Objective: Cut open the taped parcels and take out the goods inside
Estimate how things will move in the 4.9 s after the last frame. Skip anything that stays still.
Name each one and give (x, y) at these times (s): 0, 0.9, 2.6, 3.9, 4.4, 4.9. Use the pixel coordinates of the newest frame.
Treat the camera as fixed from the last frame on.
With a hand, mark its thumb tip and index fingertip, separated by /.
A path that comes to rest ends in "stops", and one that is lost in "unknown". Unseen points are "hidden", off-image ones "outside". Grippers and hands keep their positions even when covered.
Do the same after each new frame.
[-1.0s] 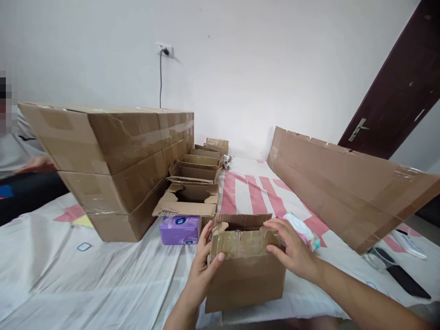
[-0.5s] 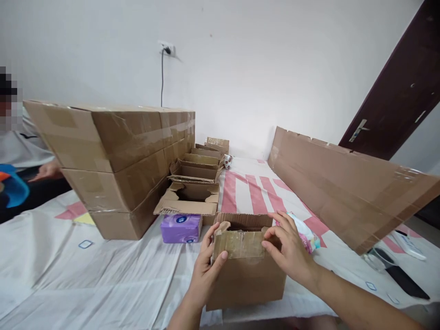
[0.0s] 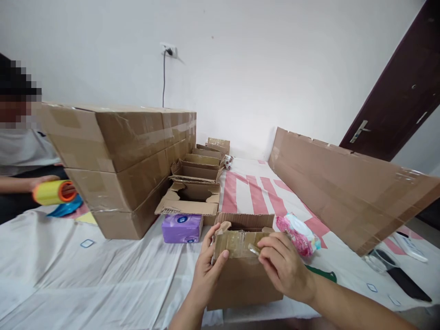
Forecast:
opened cardboard box with torn flaps: (245, 261) (260, 272) (259, 289) (225, 278) (212, 273) (196, 267)
left hand: (227, 249)/(230, 230) (215, 255)/(225, 252) (236, 267)/(234, 257) (199, 244)/(198, 243) unknown
right hand: (267, 259)/(262, 263) (287, 226)/(287, 216) unknown

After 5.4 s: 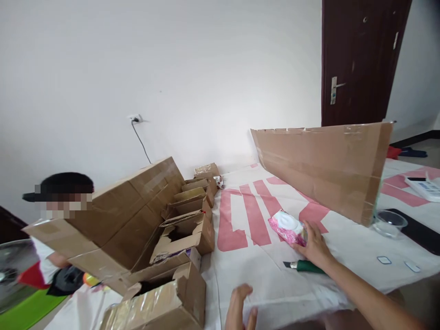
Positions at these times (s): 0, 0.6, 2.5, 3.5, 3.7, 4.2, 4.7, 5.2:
opened cardboard box with torn flaps: (162, 300) (162, 300) (162, 300) (184, 286) stops
pink wet wipes pack: (288, 229) (253, 224) (249, 290) outside stops
left hand: (253, 296)/(249, 286) (244, 223)/(243, 221) outside (172, 319)/(161, 317) (166, 324)/(163, 319) (166, 324)/(165, 319) stops
right hand: (294, 241)/(303, 221) (263, 232)/(256, 211) (258, 306)/(257, 262) outside/(224, 297) outside/(225, 289) outside/(226, 283) outside/(225, 287) outside/(226, 289)

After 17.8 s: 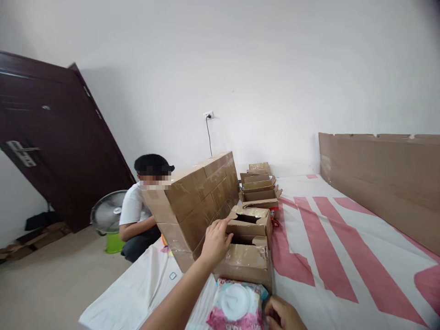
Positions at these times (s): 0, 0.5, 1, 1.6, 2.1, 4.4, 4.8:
flat parcel with shiny tape: hidden (155, 294) (155, 294) (155, 294) (155, 294) outside outside
left hand: (229, 234)/(232, 221) (235, 240)/(239, 243) (236, 247)/(240, 250) (238, 242)/(243, 247) (241, 244)/(243, 249) outside outside
right hand: (272, 323)/(269, 319) (272, 321)/(268, 319) (270, 319)/(268, 319) (271, 320)/(268, 320) (271, 318)/(268, 318) outside outside

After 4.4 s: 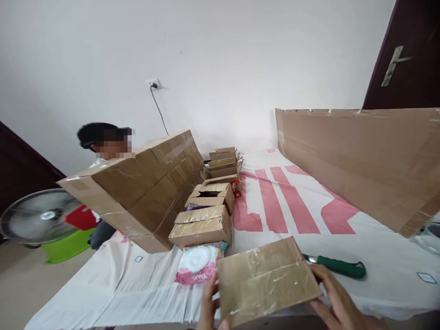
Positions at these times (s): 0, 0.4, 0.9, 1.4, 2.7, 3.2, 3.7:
flat parcel with shiny tape: (267, 281) (277, 265) (273, 265) (272, 269) (274, 271) (276, 266) (276, 265)
green utility knife: (335, 266) (329, 264) (324, 259) (301, 229) (271, 254) (308, 254) (315, 219)
left hand: (223, 316)/(218, 273) (246, 294)/(246, 279) stops
right hand: (312, 297)/(305, 270) (328, 269)/(324, 259) (326, 259)/(318, 250) (309, 233)/(295, 217) (283, 251)/(263, 254) (319, 244)/(299, 250) (334, 218)/(306, 212)

